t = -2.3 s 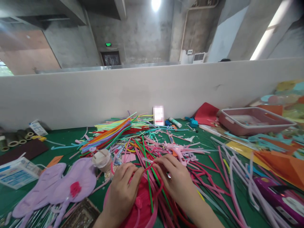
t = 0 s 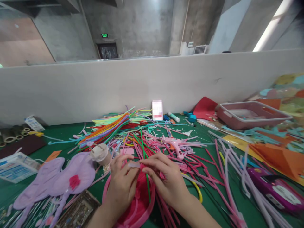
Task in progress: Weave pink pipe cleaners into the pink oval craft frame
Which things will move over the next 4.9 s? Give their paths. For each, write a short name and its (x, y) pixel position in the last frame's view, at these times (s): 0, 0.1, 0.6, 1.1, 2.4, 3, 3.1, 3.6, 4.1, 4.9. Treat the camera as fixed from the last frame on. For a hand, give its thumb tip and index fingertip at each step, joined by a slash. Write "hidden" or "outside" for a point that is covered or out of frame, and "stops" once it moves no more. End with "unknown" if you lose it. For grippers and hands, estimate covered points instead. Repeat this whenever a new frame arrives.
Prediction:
hot pink pipe cleaner: (141, 166) (141, 166) (143, 164) (124, 168) (144, 178) (145, 168) (147, 165) (141, 165) (108, 171) (117, 170)
short silvery rod: (135, 165) (135, 165) (137, 162) (137, 161) (136, 181) (139, 167) (141, 164) (144, 157) (142, 160) hidden
left hand: (135, 171)/(143, 171) (135, 171)/(142, 172) (137, 169)/(142, 169) (132, 172)/(139, 167) (137, 178)/(146, 167) (137, 171)/(143, 169) (136, 171)/(142, 167) (132, 171)/(141, 165) (133, 175)/(142, 166) (138, 177)/(145, 171)
right hand: (144, 168)/(139, 163) (145, 168)/(138, 164) (149, 165)/(144, 164) (147, 164)/(141, 162) (148, 178)/(144, 179) (152, 169)/(143, 165) (155, 167)/(147, 162) (158, 166)/(148, 157) (154, 164)/(146, 159) (150, 167)/(145, 165)

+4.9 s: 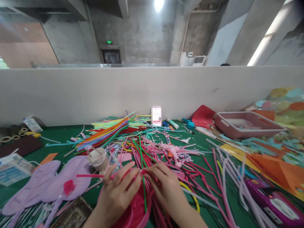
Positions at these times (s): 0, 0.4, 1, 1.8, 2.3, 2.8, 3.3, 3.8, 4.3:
hot pink pipe cleaner: (114, 175) (117, 174) (142, 188) (142, 181) (142, 181) (142, 181) (143, 181) (142, 180) (141, 185)
short silvery rod: hidden hidden (135, 190) (134, 181) (134, 181) (135, 180) (134, 181) (134, 183) (133, 184)
left hand: (135, 183)/(143, 177) (135, 181)/(142, 178) (138, 183)/(142, 183) (140, 184)/(145, 181) (139, 185)/(143, 177) (138, 181)/(142, 179) (139, 180)/(140, 183) (140, 184)/(140, 166) (135, 181)/(139, 176)
right hand: (147, 173)/(142, 171) (147, 177)/(139, 175) (146, 188)/(141, 189) (146, 186)/(140, 178) (147, 184)/(143, 179) (147, 185)/(143, 182) (147, 182)/(143, 183) (147, 184)/(144, 180) (146, 190)/(143, 187)

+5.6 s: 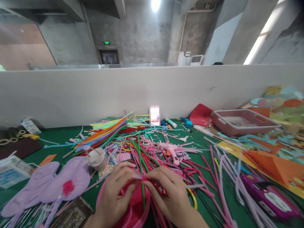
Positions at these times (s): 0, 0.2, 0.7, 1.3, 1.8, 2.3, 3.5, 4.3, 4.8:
hot pink pipe cleaner: (144, 179) (144, 175) (143, 175) (137, 170) (132, 178) (116, 174) (161, 170) (168, 183) (156, 171)
short silvery rod: (137, 177) (138, 173) (137, 174) (131, 168) (123, 178) hidden hidden hidden hidden
left hand: (136, 181)/(141, 183) (137, 182)/(140, 186) (142, 181)/(142, 179) (136, 174)/(135, 166) (140, 180)/(138, 178) (121, 162)/(122, 164) (140, 180)/(140, 169) (135, 177)/(140, 176) (133, 185)/(140, 191)
right hand: (146, 182)/(144, 180) (147, 180)/(145, 177) (145, 178)/(143, 174) (147, 175)/(142, 175) (146, 179)/(138, 180) (156, 164)/(152, 161) (142, 176)/(140, 176) (145, 178)/(140, 175) (144, 183)/(141, 187)

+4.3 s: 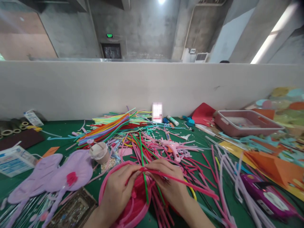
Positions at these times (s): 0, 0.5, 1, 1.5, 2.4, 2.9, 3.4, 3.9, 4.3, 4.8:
hot pink pipe cleaner: (171, 178) (159, 166) (153, 167) (163, 163) (163, 159) (159, 159) (146, 159) (145, 176) (152, 168) (179, 181)
left hand: (138, 171)/(143, 171) (136, 179)/(142, 185) (140, 194)/(149, 187) (144, 171)/(143, 177) (143, 180)/(145, 170) (143, 176)/(145, 183) (135, 166)/(135, 177) (138, 177)/(140, 187) (138, 171)/(138, 182) (151, 180)/(153, 178)
right hand: (148, 173)/(143, 169) (146, 177)/(143, 181) (145, 178)/(150, 187) (152, 174)/(146, 178) (150, 173)/(149, 178) (148, 176)/(147, 181) (158, 157)/(154, 154) (151, 169)/(142, 163) (166, 157)/(160, 150) (183, 149)/(184, 140)

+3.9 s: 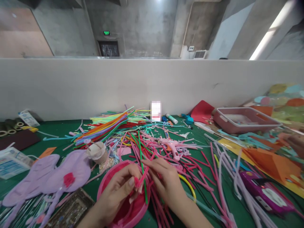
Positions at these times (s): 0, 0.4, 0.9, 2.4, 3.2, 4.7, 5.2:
hot pink pipe cleaner: (143, 176) (151, 168) (178, 181) (145, 164) (140, 173) (138, 176) (143, 172)
left hand: (136, 177)/(138, 188) (136, 171)/(137, 182) (150, 180)/(152, 177) (135, 165)/(132, 160) (138, 164)/(139, 169) (145, 174)/(141, 179) (142, 171)/(143, 175)
right hand: (150, 169)/(140, 163) (165, 156)/(159, 149) (182, 148)/(183, 139) (165, 158)/(163, 158) (143, 171)/(143, 172) (138, 176)/(138, 168) (145, 172)/(142, 167)

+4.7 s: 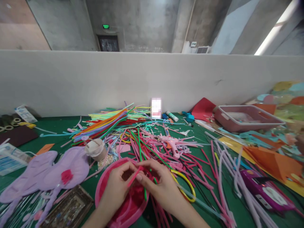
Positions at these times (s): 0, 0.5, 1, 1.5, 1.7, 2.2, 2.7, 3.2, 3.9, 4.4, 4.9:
hot pink pipe cleaner: (136, 174) (142, 170) (142, 161) (141, 159) (142, 157) (139, 170) (142, 170) (144, 172) (144, 172) (144, 171) (142, 166)
left hand: (144, 172)/(140, 177) (141, 169)/(142, 173) (132, 162)/(131, 170) (128, 161)/(126, 172) (128, 159)/(127, 168) (138, 170)/(142, 171) (138, 173)/(138, 186) (141, 175)/(136, 193) (141, 177)/(138, 194) (139, 176)/(143, 181) (136, 168)/(142, 170)
right hand: (137, 174)/(136, 165) (144, 170)/(141, 165) (155, 161)/(149, 159) (162, 157)/(156, 156) (161, 157)/(155, 157) (146, 172)/(137, 165) (140, 174)/(138, 168) (147, 174)/(142, 176) (148, 175)/(142, 176) (147, 173)/(141, 172) (146, 170)/(144, 167)

